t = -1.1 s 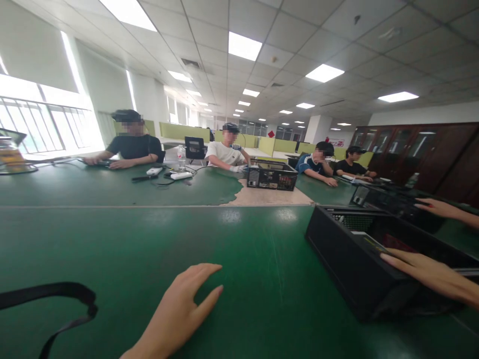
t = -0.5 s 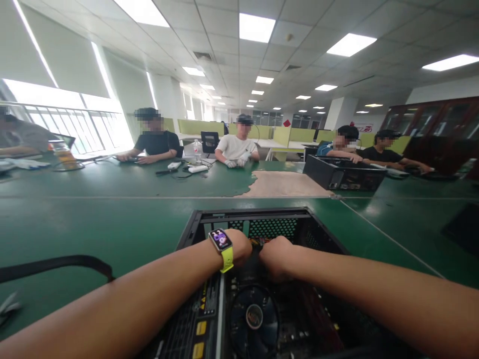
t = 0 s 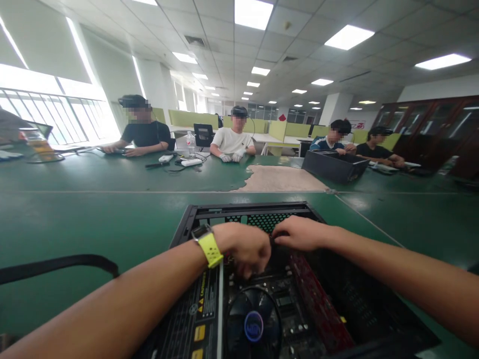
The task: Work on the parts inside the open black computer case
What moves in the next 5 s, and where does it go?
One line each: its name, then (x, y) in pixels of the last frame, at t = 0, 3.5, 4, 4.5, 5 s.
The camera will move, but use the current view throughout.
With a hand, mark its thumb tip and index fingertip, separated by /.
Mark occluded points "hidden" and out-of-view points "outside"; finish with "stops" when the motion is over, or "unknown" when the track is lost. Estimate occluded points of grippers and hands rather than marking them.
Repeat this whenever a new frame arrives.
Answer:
open black computer case with yellow-logo fan: (335, 167) (335, 167) (335, 167) (335, 167) (206, 237)

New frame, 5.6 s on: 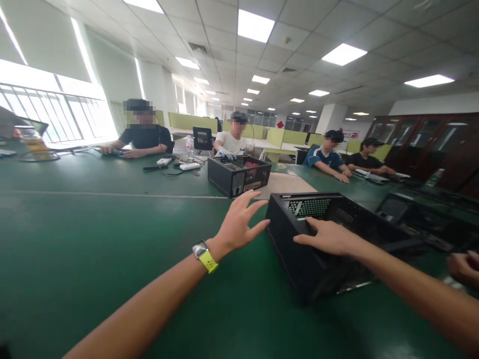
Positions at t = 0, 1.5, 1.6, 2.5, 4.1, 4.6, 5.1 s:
open black computer case with blue-logo fan: (341, 242) hidden (334, 169) stops
open black computer case with silver power supply: (423, 221) (423, 221) (423, 221) (423, 221) (353, 249) (251, 275) (251, 275)
right hand: (294, 238)/(301, 224) (294, 239)/(289, 230) (297, 268)/(292, 264) (257, 295)/(271, 310) (344, 244)/(343, 238) (259, 266)/(261, 256) (244, 265)/(248, 260)

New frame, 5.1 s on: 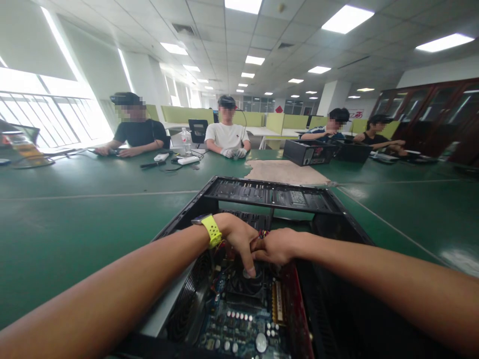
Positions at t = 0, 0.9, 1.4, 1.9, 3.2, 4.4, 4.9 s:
open black computer case with silver power supply: (258, 269) (258, 269) (258, 269) (254, 243) (233, 150) stops

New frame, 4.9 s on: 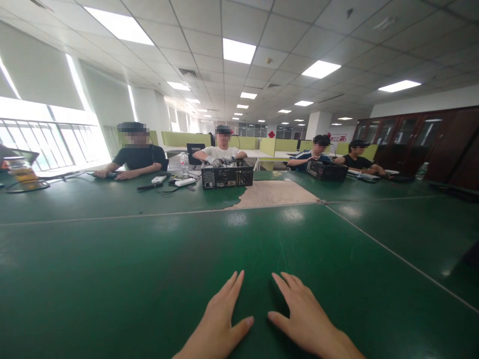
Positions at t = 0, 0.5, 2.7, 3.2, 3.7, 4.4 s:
open black computer case with blue-logo fan: (373, 208) (373, 208) (373, 208) (373, 208) (290, 186) (251, 175)
left hand: (251, 317)/(242, 273) (250, 303)/(244, 272) unknown

